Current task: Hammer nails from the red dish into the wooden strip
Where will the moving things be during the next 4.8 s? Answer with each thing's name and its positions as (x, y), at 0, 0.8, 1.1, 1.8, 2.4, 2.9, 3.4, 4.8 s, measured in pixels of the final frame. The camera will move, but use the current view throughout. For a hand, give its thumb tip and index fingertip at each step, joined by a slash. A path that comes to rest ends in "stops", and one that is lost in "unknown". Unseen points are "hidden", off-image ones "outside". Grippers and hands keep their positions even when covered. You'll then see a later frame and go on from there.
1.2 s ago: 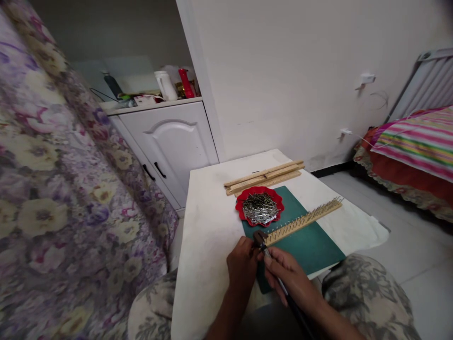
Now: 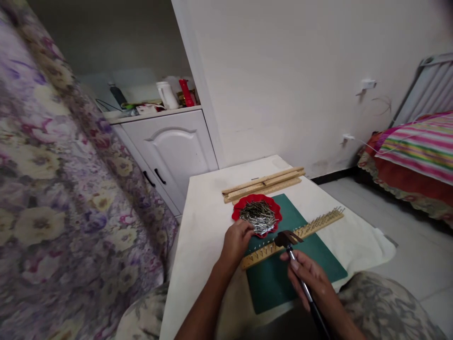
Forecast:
claw hammer with black grip: (298, 271) (300, 274) (297, 277) (295, 287) (293, 288) (286, 289) (267, 287) (302, 275)
steel nail: hidden (252, 220) (279, 279) (245, 268) (246, 260) (252, 257) hidden hidden
left hand: (252, 231)/(255, 232) (251, 223)/(254, 225) (270, 282)/(273, 286) (243, 270)/(245, 273) (243, 259)/(247, 263) (250, 258)/(253, 258) (247, 262)/(250, 267) (265, 222)/(266, 225)
right hand: (293, 260)/(286, 260) (292, 260)/(284, 257) (284, 267)/(283, 263) (284, 275)/(280, 271) (280, 276)/(278, 272) (277, 277)/(273, 277) (256, 270)/(254, 277) (295, 263)/(286, 263)

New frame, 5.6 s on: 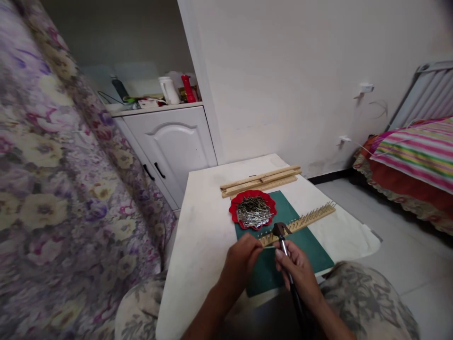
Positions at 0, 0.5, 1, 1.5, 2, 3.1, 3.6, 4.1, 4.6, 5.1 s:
claw hammer with black grip: (289, 263) (278, 273) (277, 280) (277, 280) (260, 278) (284, 264) (284, 263) (284, 262) (283, 266) (278, 274)
steel nail: (268, 247) (258, 269) (244, 253) (245, 251) hidden hidden hidden hidden hidden hidden
steel nail: hidden hidden hidden hidden hidden hidden hidden (244, 217) (264, 268) (255, 284)
left hand: (259, 248)/(263, 254) (260, 273)/(261, 273) (241, 254)/(245, 256) (242, 254)/(247, 255) (242, 258)/(247, 259) (252, 220)/(255, 220) (253, 219)/(256, 222) (245, 219)/(249, 220) (253, 272)/(257, 276) (248, 287)/(251, 292)
right hand: (276, 249)/(276, 248) (266, 261)/(268, 258) (268, 269)/(265, 268) (268, 269)/(265, 267) (254, 262)/(250, 270) (282, 251)/(272, 251) (281, 250)/(273, 251) (280, 250)/(272, 249) (272, 258)/(272, 251) (263, 276)/(265, 261)

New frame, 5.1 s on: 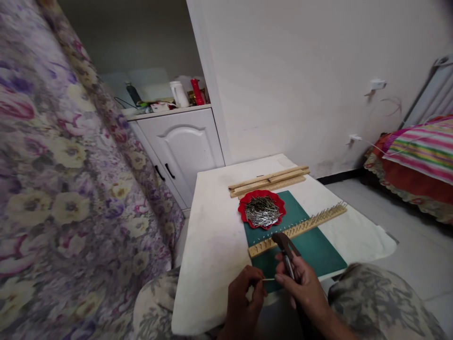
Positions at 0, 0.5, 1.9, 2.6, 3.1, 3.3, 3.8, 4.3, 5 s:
claw hammer with black grip: (291, 271) (286, 274) (288, 273) (265, 269) (270, 268) (290, 259) (302, 253) (301, 254) (293, 264)
steel nail: (268, 280) (267, 280) (248, 248) hidden hidden hidden hidden hidden hidden
left hand: (261, 283)/(264, 288) (263, 278)/(262, 278) (249, 249)/(251, 250) (249, 252)/(253, 256) (249, 251)/(254, 249) (243, 246)/(247, 243) (262, 220)/(265, 220) (260, 216)/(263, 216) (276, 267)/(280, 274)
right hand: (276, 272)/(277, 258) (271, 275)/(274, 263) (275, 266)/(275, 261) (256, 256)/(253, 263) (263, 257)/(258, 262) (286, 246)/(278, 249) (298, 241)/(289, 241) (294, 242)/(287, 242) (281, 259)/(279, 254)

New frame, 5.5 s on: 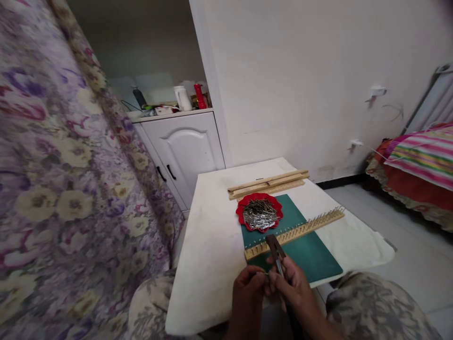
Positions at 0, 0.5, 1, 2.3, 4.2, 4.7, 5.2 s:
claw hammer with black grip: (282, 275) (283, 274) (279, 275) (284, 269) (341, 262) hidden hidden
wooden strip studded with nails: (297, 233) (297, 233) (297, 233) (296, 233) (232, 199) (207, 199) (217, 200)
steel nail: (263, 274) (246, 256) (248, 255) (245, 251) hidden hidden hidden
left hand: (262, 275)/(264, 277) (245, 257)/(247, 259) (247, 255)/(250, 259) (252, 263)/(249, 246) (212, 227)/(207, 223) (200, 220)/(197, 219) (216, 222)/(211, 220)
right hand: (271, 270)/(270, 266) (273, 265)/(271, 263) (272, 266)/(268, 266) (279, 257)/(272, 260) (340, 251)/(325, 243) unknown

